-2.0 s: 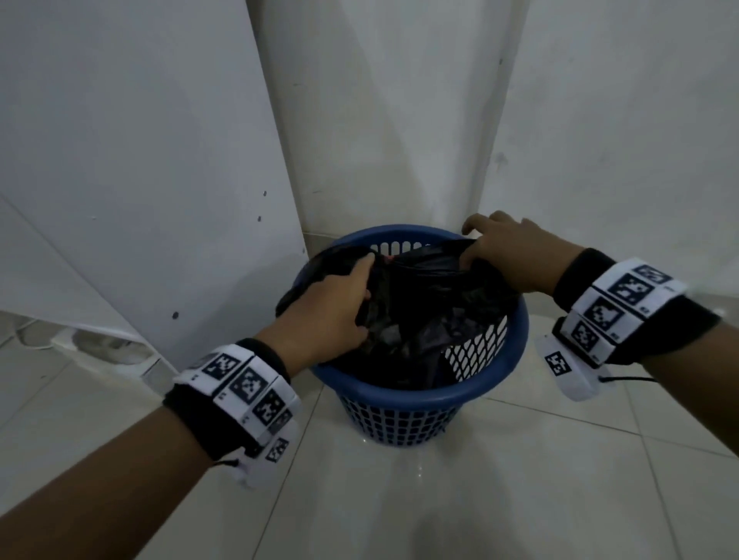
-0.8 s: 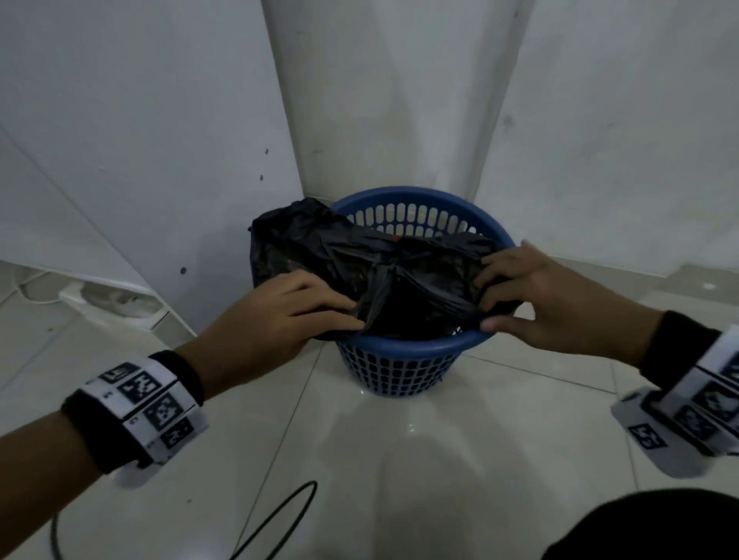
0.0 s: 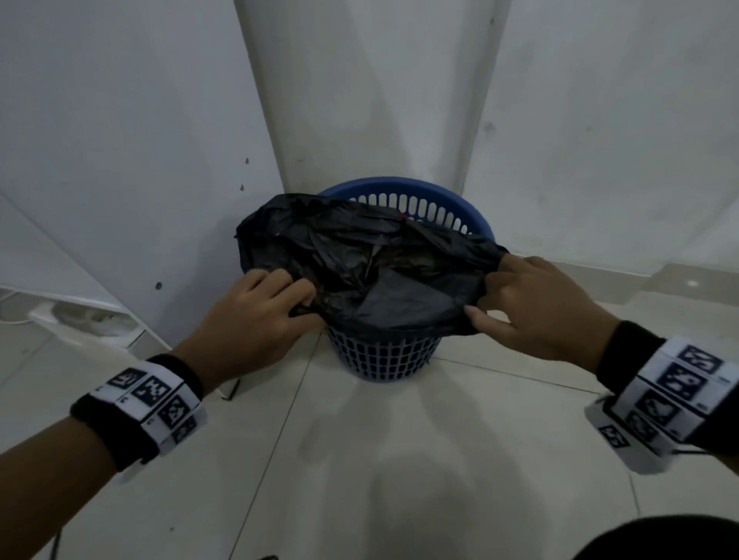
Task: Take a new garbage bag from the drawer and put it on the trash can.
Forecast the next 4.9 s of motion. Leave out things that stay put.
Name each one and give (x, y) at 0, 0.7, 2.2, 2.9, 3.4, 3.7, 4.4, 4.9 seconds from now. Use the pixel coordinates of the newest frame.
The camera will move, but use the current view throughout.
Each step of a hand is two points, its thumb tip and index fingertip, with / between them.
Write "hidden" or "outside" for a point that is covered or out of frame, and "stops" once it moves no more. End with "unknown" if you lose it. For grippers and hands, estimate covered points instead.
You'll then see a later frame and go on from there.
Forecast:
black garbage bag: (372, 266) (379, 254) (357, 304) (358, 267) (372, 270) (376, 261) (377, 250) (387, 265)
left hand: (297, 313)/(314, 317) (346, 270)/(353, 233) (263, 253)/(293, 252) (281, 227)/(290, 243) (322, 230)/(327, 233) (311, 229)/(304, 229) (343, 316)/(350, 300) (347, 348)/(353, 349)
right hand: (473, 308)/(492, 325) (420, 264)/(426, 237) (447, 231)/(432, 234) (441, 216)/(427, 203) (454, 218)/(455, 227) (459, 215)/(451, 205) (494, 252)/(472, 257) (492, 311)/(496, 319)

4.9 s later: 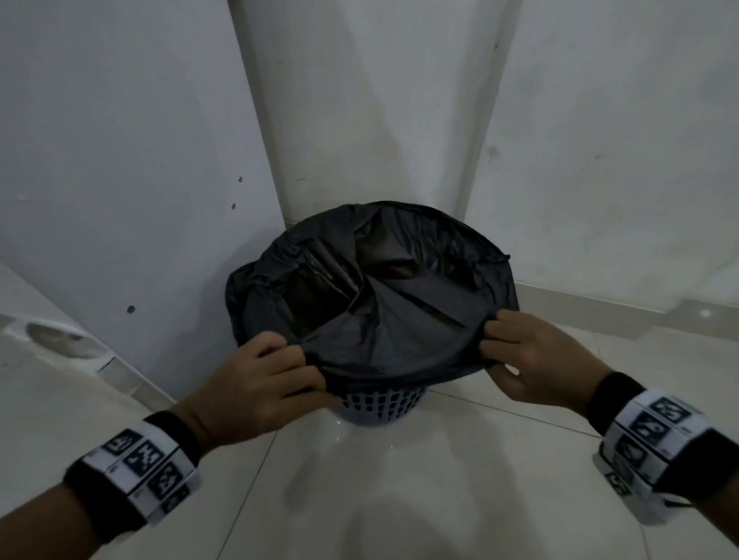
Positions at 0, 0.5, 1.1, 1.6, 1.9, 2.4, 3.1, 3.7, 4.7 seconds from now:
black garbage bag: (375, 294) (374, 262) (368, 282) (377, 293) (374, 295) (383, 290) (377, 260) (367, 269) (368, 259)
blue plastic mesh trash can: (379, 326) (379, 326) (379, 326) (379, 326) (379, 326) (379, 326) (379, 326) (379, 326) (357, 309)
left hand: (325, 386)/(333, 387) (297, 260)/(273, 258) (274, 260)/(283, 270) (283, 248)/(277, 263) (292, 249)/(283, 231) (293, 263)/(291, 245) (363, 320)/(357, 318) (316, 329)/(322, 327) (325, 325)/(337, 322)
right hand: (489, 349)/(493, 359) (467, 249)/(474, 250) (463, 272)/(460, 268) (467, 267)/(462, 266) (463, 264)/(453, 256) (365, 293)/(366, 258) (393, 323)/(378, 324) (426, 309)/(426, 328) (424, 313)/(398, 311)

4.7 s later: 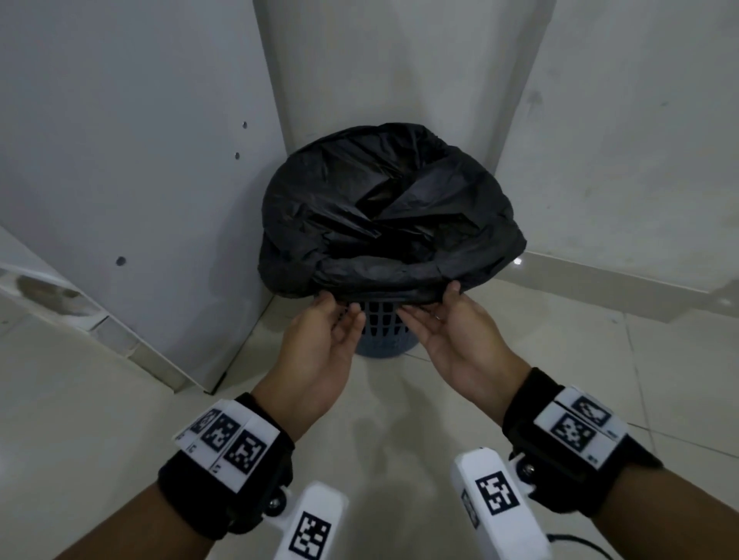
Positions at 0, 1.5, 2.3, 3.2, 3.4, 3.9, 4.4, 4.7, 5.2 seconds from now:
black garbage bag: (388, 215) (388, 217) (387, 221) (395, 213) (397, 212) (400, 205) (399, 208) (398, 204) (403, 214)
blue plastic mesh trash can: (385, 254) (384, 255) (386, 258) (390, 255) (391, 254) (395, 254) (394, 252) (395, 251) (401, 257)
left hand: (337, 288)/(351, 286) (311, 258)/(326, 259) (312, 277)/(326, 261) (307, 251)/(315, 246) (310, 251)/(338, 251) (334, 259)/(347, 249) (336, 261)/(349, 251) (334, 265)/(350, 257) (368, 269)/(369, 256)
right hand: (449, 278)/(419, 276) (449, 276)/(436, 264) (433, 287)/(396, 296) (458, 259)/(441, 262) (466, 237)/(443, 246) (448, 239)/(447, 233) (438, 242)/(398, 283) (433, 250)/(420, 245) (464, 247)/(450, 239)

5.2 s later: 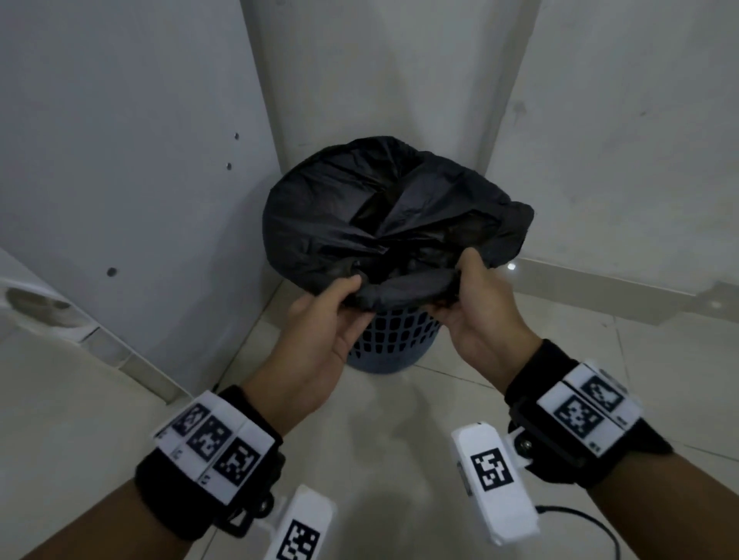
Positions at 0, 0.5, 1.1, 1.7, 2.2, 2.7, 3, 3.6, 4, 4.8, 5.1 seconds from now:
black garbage bag: (393, 223) (393, 220) (306, 287) (309, 289) (303, 296) (297, 300) (277, 304) (274, 297) (323, 269) (365, 225) (367, 218)
blue plastic mesh trash can: (386, 266) (387, 266) (310, 299) (316, 294) (311, 301) (312, 298) (303, 296) (299, 287) (331, 272) (370, 267) (370, 262)
left hand: (358, 277)/(360, 264) (401, 275)/(420, 247) (359, 354)/(382, 246) (350, 343)/(380, 275) (374, 340)/(384, 277) (338, 342)/(359, 294) (347, 359)/(354, 308) (327, 311)/(326, 299) (366, 318)/(374, 290) (364, 309)/(363, 315) (381, 323)/(364, 275)
right hand: (452, 254)/(439, 246) (445, 272)/(445, 247) (412, 279)/(403, 264) (419, 278)/(408, 259) (417, 278)/(405, 263) (419, 280)/(404, 265) (417, 281)/(403, 269) (414, 277)/(406, 269) (439, 273)/(432, 264) (470, 225)/(453, 234) (455, 271)/(421, 287)

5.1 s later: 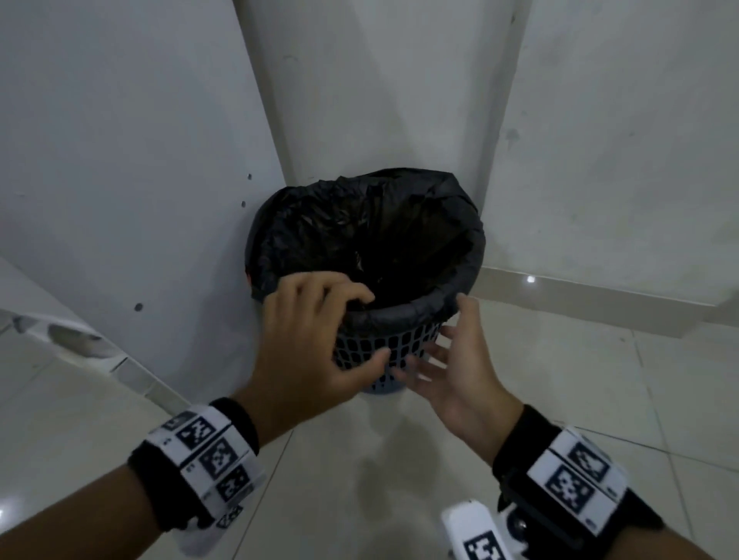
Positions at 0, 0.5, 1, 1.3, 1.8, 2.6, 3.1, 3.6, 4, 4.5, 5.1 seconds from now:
black garbage bag: (367, 248) (367, 248) (370, 246) (369, 246) (372, 246) (391, 241) (390, 242) (390, 240) (387, 240) (397, 232) (397, 233)
blue plastic mesh trash can: (372, 289) (370, 291) (373, 288) (372, 287) (375, 287) (388, 286) (386, 286) (387, 284) (385, 283) (395, 280) (396, 278)
left hand: (383, 347)/(365, 301) (305, 300)/(329, 300) (302, 288)/(320, 289) (305, 291)/(319, 288) (295, 295)/(317, 292) (325, 301)/(348, 300) (296, 294)/(312, 292) (321, 283)/(332, 277) (329, 289)/(344, 283) (333, 288)/(353, 293) (333, 295)/(339, 288)
right hand: (453, 294)/(423, 310) (405, 292)/(394, 288) (425, 284)/(413, 288) (455, 280)/(445, 281) (468, 284)/(459, 273) (434, 290)/(409, 287) (437, 289)/(414, 284) (436, 286)/(414, 284) (406, 294)/(375, 315) (436, 271)/(421, 272) (454, 270)/(434, 272)

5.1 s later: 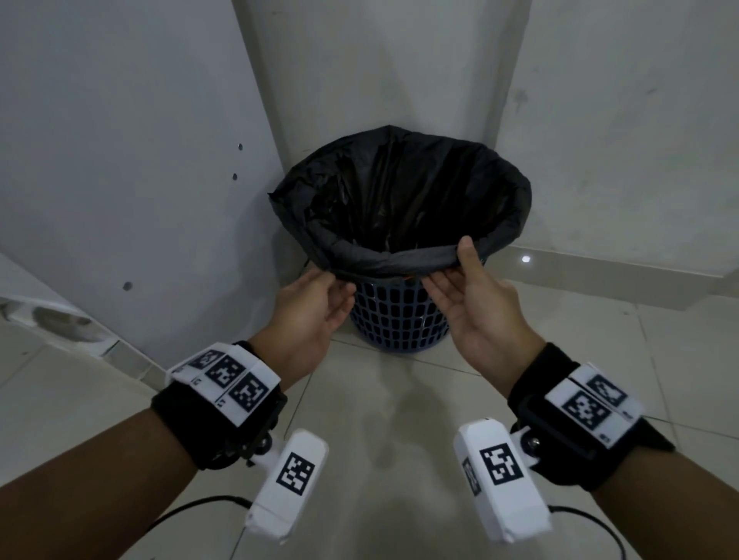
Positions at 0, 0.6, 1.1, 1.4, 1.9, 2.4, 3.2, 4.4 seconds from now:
left hand: (334, 270)/(339, 263) (342, 268)/(328, 265) (347, 249)/(367, 259) (349, 229)/(372, 253) (358, 232)/(368, 244) (355, 233)/(370, 244) (361, 248)/(369, 231) (361, 251)/(376, 245)
right hand: (463, 240)/(441, 244) (473, 235)/(447, 240) (471, 236)/(444, 242) (473, 235)/(444, 240) (470, 236)/(440, 243) (471, 235)/(444, 241) (467, 244)/(437, 266) (465, 242)/(446, 250)

